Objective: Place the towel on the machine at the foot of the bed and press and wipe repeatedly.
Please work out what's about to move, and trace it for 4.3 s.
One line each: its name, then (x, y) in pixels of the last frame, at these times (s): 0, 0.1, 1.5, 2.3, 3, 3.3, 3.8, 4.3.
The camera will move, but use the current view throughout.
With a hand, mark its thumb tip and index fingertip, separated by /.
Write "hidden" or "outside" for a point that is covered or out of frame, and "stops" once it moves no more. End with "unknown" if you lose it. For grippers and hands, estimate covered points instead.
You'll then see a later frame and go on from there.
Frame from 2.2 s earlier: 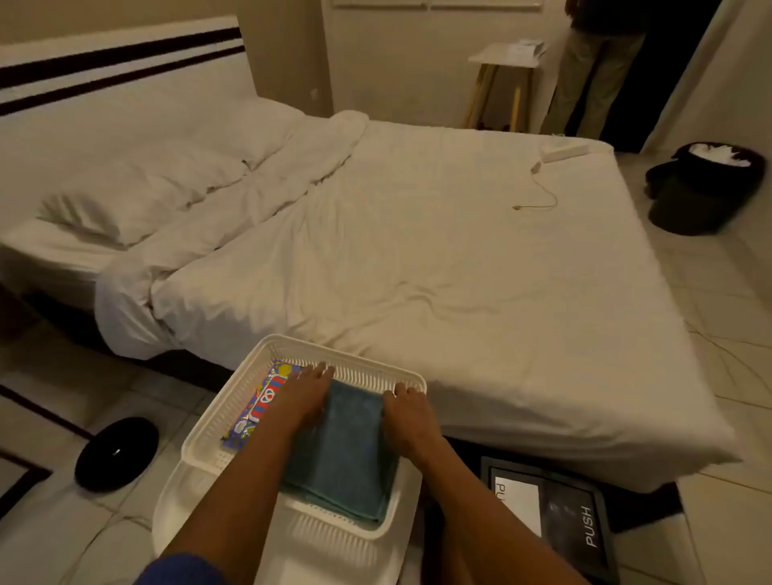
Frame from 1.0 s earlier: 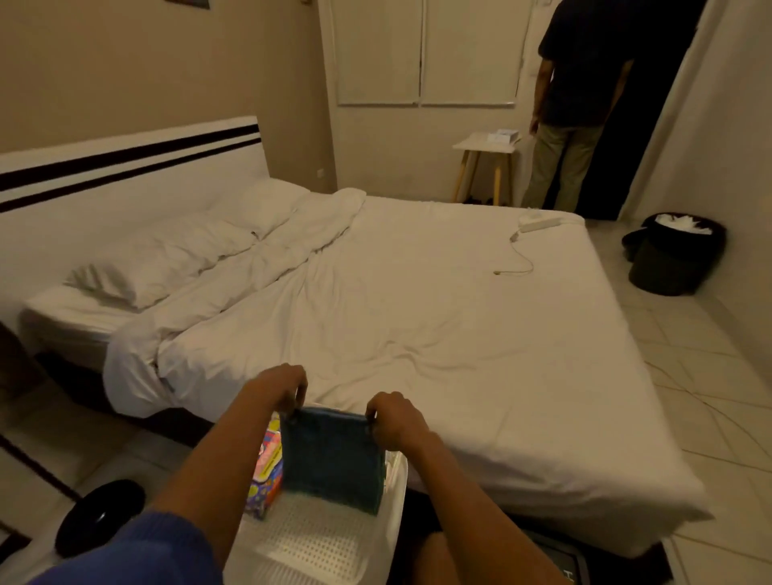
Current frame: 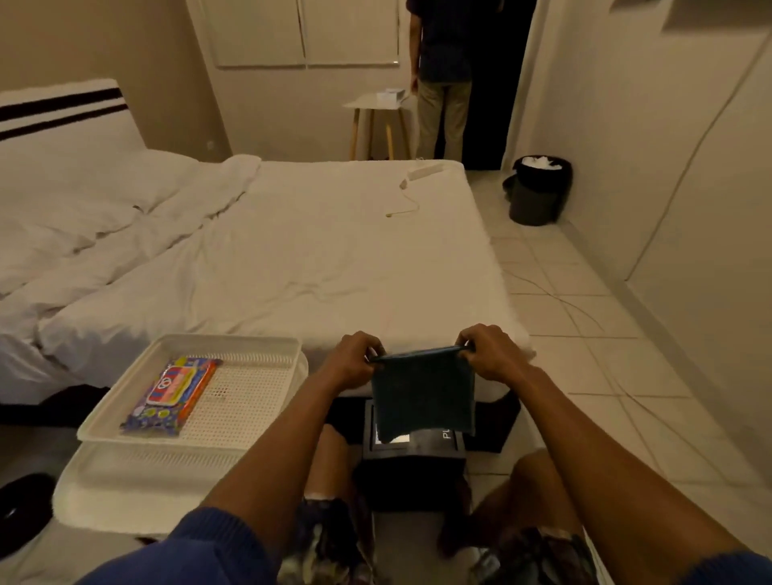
folded blue towel: (423, 392) (430, 412) (429, 430) (433, 427) (435, 427) (433, 426) (436, 428) (439, 429)
left hand: (378, 367)/(379, 359) (386, 384)/(387, 374) (392, 410)/(386, 395) (391, 421)/(385, 397) (398, 420)/(390, 396) stops
right hand: (461, 355)/(457, 352) (468, 374)/(467, 370) (444, 413)/(447, 402) (398, 415)/(427, 389) (413, 419)/(429, 395) (413, 418)/(427, 396) (418, 426)/(426, 402) (424, 421)/(436, 398)

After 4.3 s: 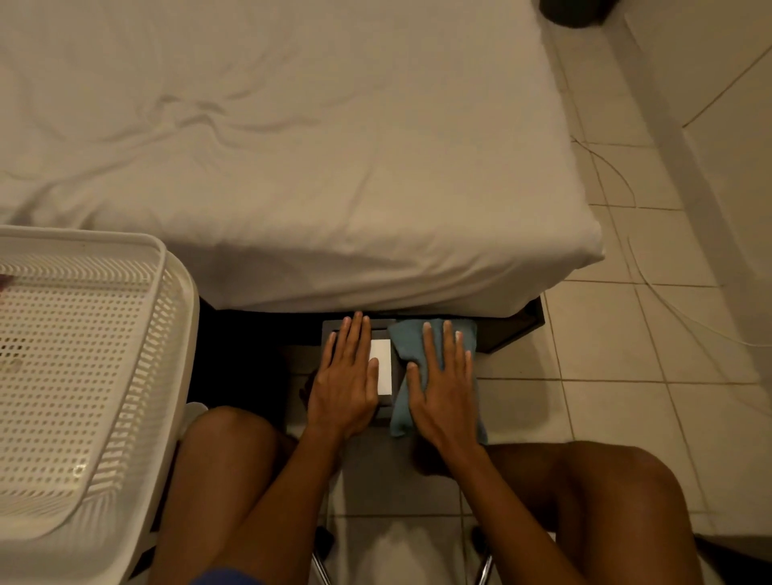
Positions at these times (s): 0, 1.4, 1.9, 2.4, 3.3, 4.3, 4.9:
right hand: (413, 364)/(434, 325) (401, 380)/(414, 338) (396, 383)/(407, 344) (404, 375)/(408, 335) (391, 393)/(403, 350) (409, 370)/(427, 331) (414, 363)/(429, 324)

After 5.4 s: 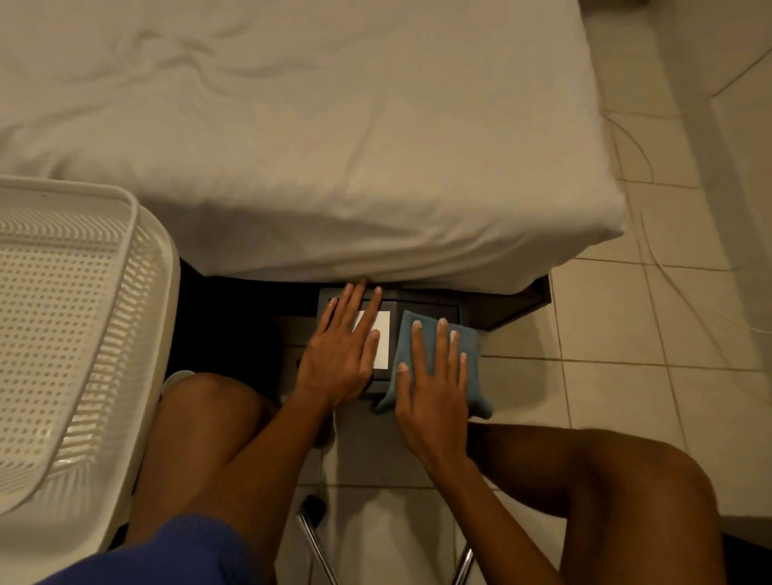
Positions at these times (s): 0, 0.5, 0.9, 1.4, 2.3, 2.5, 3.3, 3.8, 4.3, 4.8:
folded blue towel: (437, 365) (438, 355) (434, 352) (446, 356) (441, 351) (439, 349) (445, 354) (446, 362) (451, 356) (448, 356)
right hand: (404, 367)/(425, 326) (407, 340)/(423, 298) (397, 344)/(402, 300) (422, 341)/(435, 299) (410, 336)/(434, 299) (404, 329)/(419, 290) (429, 341)/(456, 305) (429, 350)/(455, 315) (441, 333)/(463, 299) (427, 336)/(452, 304)

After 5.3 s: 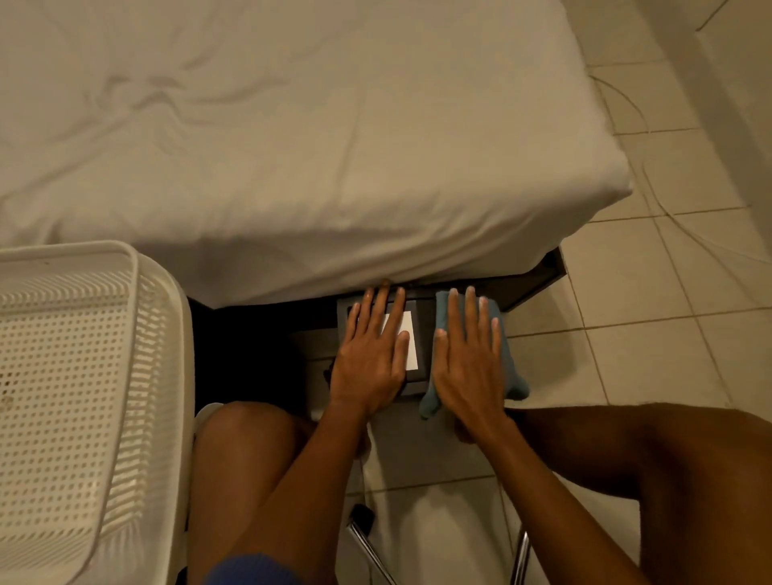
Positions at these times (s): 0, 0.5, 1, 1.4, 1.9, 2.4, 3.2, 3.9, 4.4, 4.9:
left hand: (402, 332)/(395, 290) (398, 332)/(394, 291) (399, 332)/(394, 291) (399, 332)/(394, 291) (398, 332)/(393, 290) (402, 332)/(395, 289) (394, 325)/(375, 288) stops
right hand: (443, 332)/(461, 295) (444, 328)/(466, 292) (453, 334)/(471, 293) (446, 349)/(462, 309) (443, 345)/(454, 305) (433, 339)/(440, 296) (434, 319)/(443, 276) (429, 334)/(426, 292) (436, 327)/(440, 285) (437, 334)/(452, 293)

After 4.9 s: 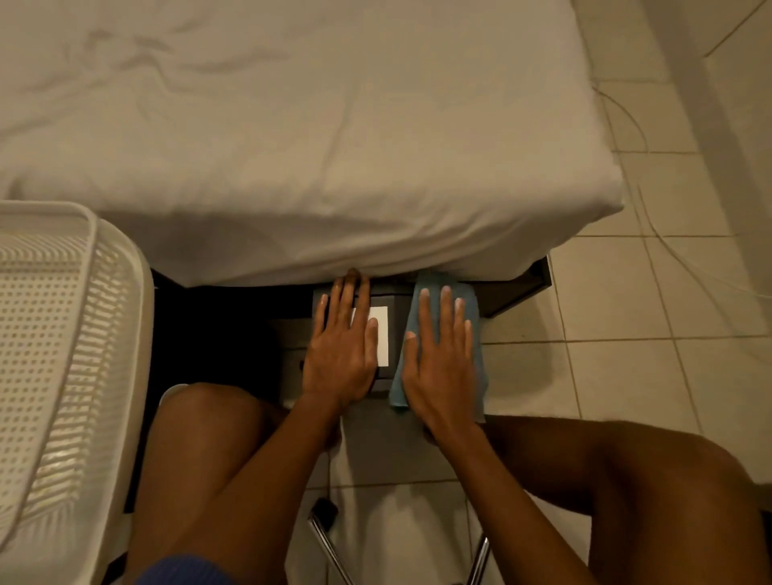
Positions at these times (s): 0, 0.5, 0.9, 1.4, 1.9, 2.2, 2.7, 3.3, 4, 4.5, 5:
right hand: (414, 334)/(433, 293) (430, 331)/(454, 293) (446, 324)/(471, 287) (436, 344)/(461, 311) (445, 319)/(473, 289) (437, 326)/(463, 291) (428, 328)/(455, 297) (416, 329)/(440, 294) (407, 325)/(428, 289) (423, 314)/(447, 282) (411, 320)/(425, 280)

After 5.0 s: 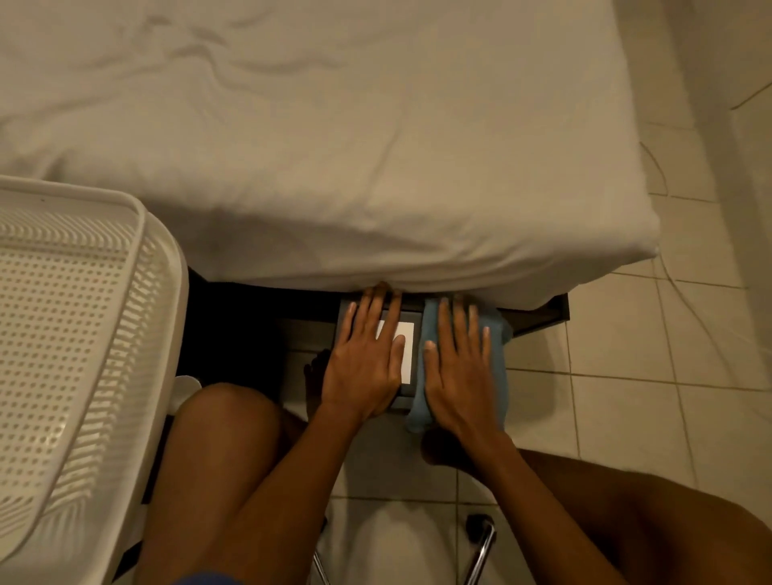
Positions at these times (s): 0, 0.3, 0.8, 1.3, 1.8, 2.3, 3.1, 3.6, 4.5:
right hand: (433, 341)/(451, 303) (431, 347)/(447, 305) (422, 344)/(437, 305) (434, 335)/(453, 295) (420, 358)/(438, 315) (433, 338)/(450, 297) (419, 351)/(441, 312) (422, 340)/(444, 300) (437, 357)/(444, 313)

